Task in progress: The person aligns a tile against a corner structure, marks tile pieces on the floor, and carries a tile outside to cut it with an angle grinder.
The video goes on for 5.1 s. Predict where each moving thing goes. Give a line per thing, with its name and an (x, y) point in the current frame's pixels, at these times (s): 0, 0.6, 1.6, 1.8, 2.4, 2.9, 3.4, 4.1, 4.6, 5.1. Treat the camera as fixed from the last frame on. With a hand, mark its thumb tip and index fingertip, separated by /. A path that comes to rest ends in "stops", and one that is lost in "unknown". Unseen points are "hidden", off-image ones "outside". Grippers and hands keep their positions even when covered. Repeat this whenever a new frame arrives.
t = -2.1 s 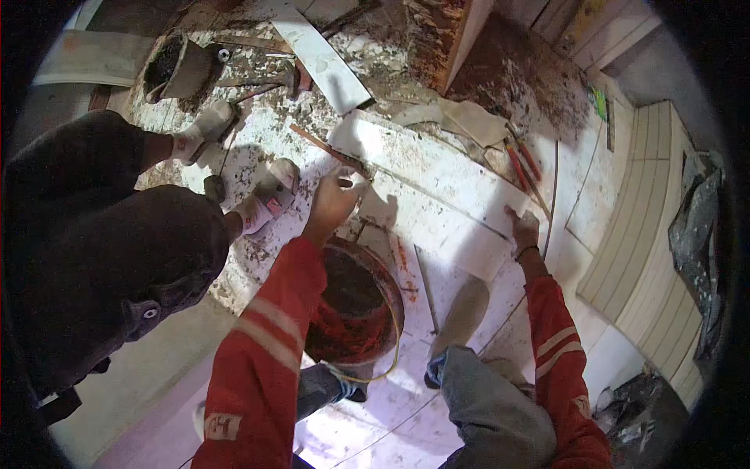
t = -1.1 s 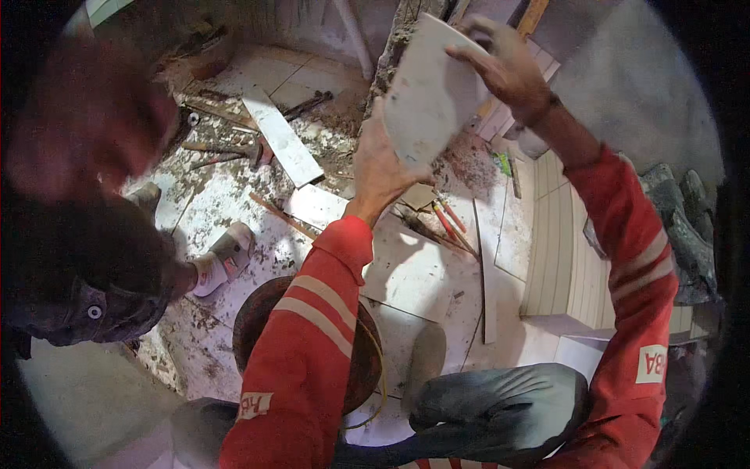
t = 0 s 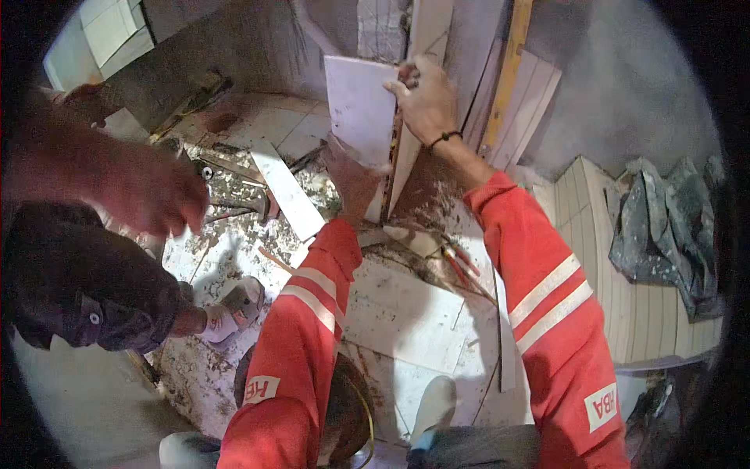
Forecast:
long white ceramic tile: (362, 123) (374, 124) (375, 126) (368, 135) (371, 142) (372, 142) (380, 129) stops
marker pen: (410, 76) (430, 89) (434, 88) (435, 87) stops
left hand: (388, 173)/(336, 139) (394, 168)/(337, 135) (363, 105)/(324, 94) (347, 58)/(337, 48) (368, 57)/(366, 53) (361, 53)/(358, 50) (366, 53)/(363, 52) (365, 57)/(364, 47) (363, 58)/(365, 49) (363, 55)/(362, 56)
right hand: (388, 82)/(401, 69) (407, 89)/(419, 81) (415, 89)/(423, 71) (415, 87)/(422, 69) (415, 86)/(421, 69) (414, 84)/(423, 67) stops

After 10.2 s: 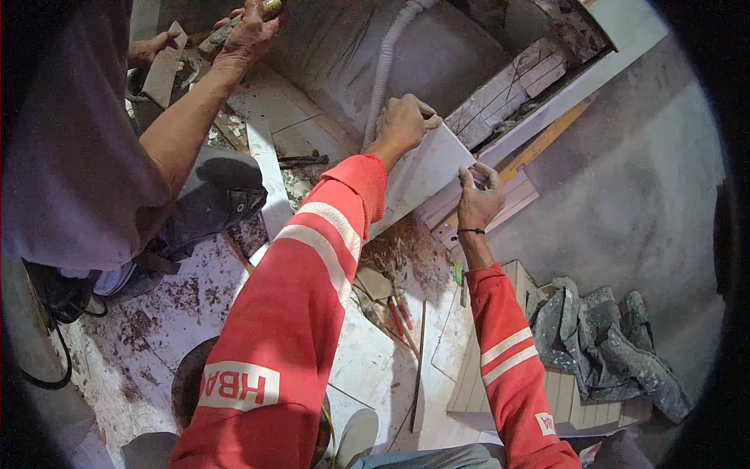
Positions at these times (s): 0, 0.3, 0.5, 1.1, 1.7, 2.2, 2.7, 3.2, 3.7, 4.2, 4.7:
long white ceramic tile: (418, 171) (420, 172) (419, 171) (397, 190) (444, 198) (546, 220) (517, 391) (522, 412) (511, 403) (505, 409) (556, 395)
marker pen: (479, 178) (481, 179) (480, 177) hidden hidden (567, 231) (638, 356) (641, 382) (629, 376) (628, 390) (608, 355)
left hand: (439, 119)/(431, 113) (441, 119)/(433, 114) (441, 119)/(431, 113) (433, 125)/(428, 123) (443, 172)/(447, 164) (480, 265)/(432, 265) (490, 455)/(494, 446) (505, 453)/(506, 444) (496, 441)/(509, 431) (509, 434)/(490, 440) (591, 412)/(584, 378)
right hand: (464, 169)/(474, 166) (465, 169)/(475, 166) (464, 169)/(474, 165) (435, 134)/(441, 129) (457, 180)/(457, 180) (559, 231)/(562, 222) (632, 349)/(628, 351) (631, 382)/(634, 375) (626, 383)/(616, 368) (621, 391)/(610, 380) (614, 403)/(612, 385)

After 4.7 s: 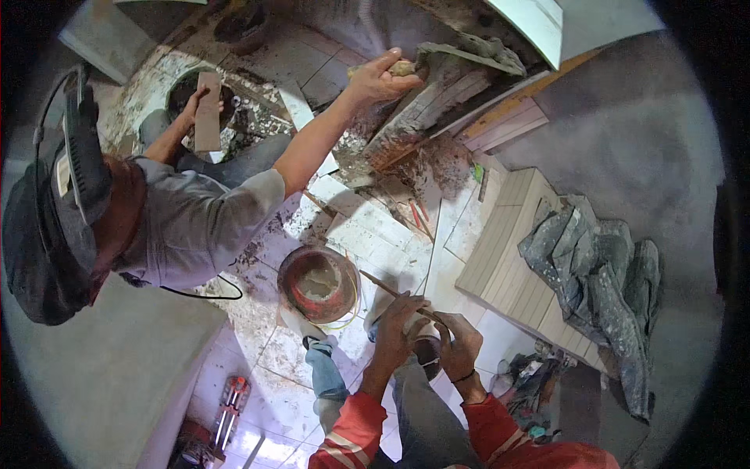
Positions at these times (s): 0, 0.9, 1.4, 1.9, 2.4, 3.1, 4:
long white ceramic tile: (401, 300) (418, 239) (396, 165) (385, 148) (387, 145) stops
marker pen: (454, 298) (454, 255) (432, 157) (418, 139) (423, 141) (428, 146) (429, 146)
left hand: (426, 319)/(424, 301) (406, 224)/(406, 217) (394, 126)/(390, 119) (384, 113)/(375, 102) (388, 107)/(382, 98) (398, 108)/(392, 101) (395, 138)/(386, 121)
right hand: (441, 324)/(440, 314) (446, 247)/(451, 245) (419, 154)/(426, 149) (403, 137)/(418, 131) (408, 136)/(420, 135) (420, 138)/(426, 137) (421, 140)/(440, 131)

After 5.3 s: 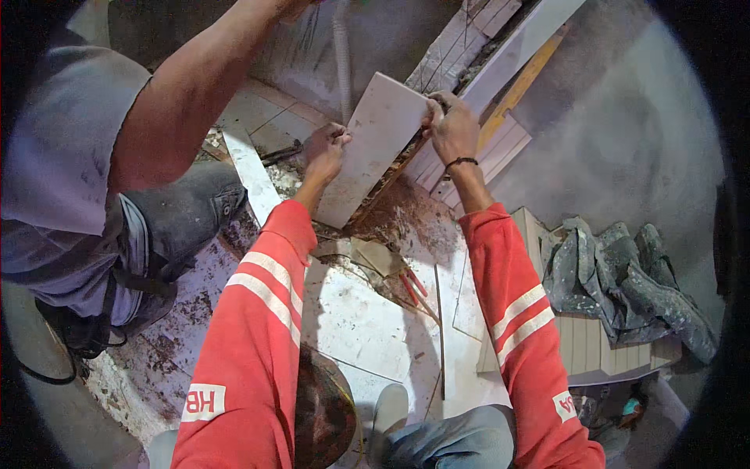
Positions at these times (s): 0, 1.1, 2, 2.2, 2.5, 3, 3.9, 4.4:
long white ceramic tile: (371, 147) (383, 148) (386, 145) stops
left hand: (347, 137)/(342, 133) (367, 152)/(354, 131) (374, 165)/(354, 131) (376, 166)/(354, 133) (379, 167)/(353, 134) (379, 167)/(353, 132) (376, 163)/(357, 130) (373, 163)/(357, 129)
right hand: (429, 101)/(428, 99) (429, 112)/(439, 102) (428, 111)/(438, 102) (429, 112)/(439, 105) stops

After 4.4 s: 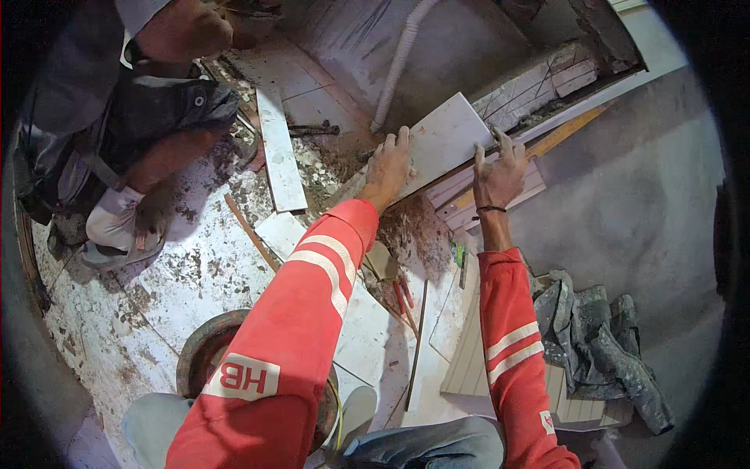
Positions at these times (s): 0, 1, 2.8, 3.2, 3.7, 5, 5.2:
left hand: (407, 167)/(403, 129) (409, 166)/(404, 131) (408, 167)/(401, 131) (409, 165)/(404, 131) (406, 164)/(400, 131) (414, 170)/(406, 133) (416, 147)/(400, 121)
right hand: (480, 144)/(493, 132) (467, 99)/(462, 102) (473, 103)/(469, 105) (473, 99)/(470, 104) (473, 93)/(477, 101) (474, 103)/(475, 110) (462, 96)/(466, 111)

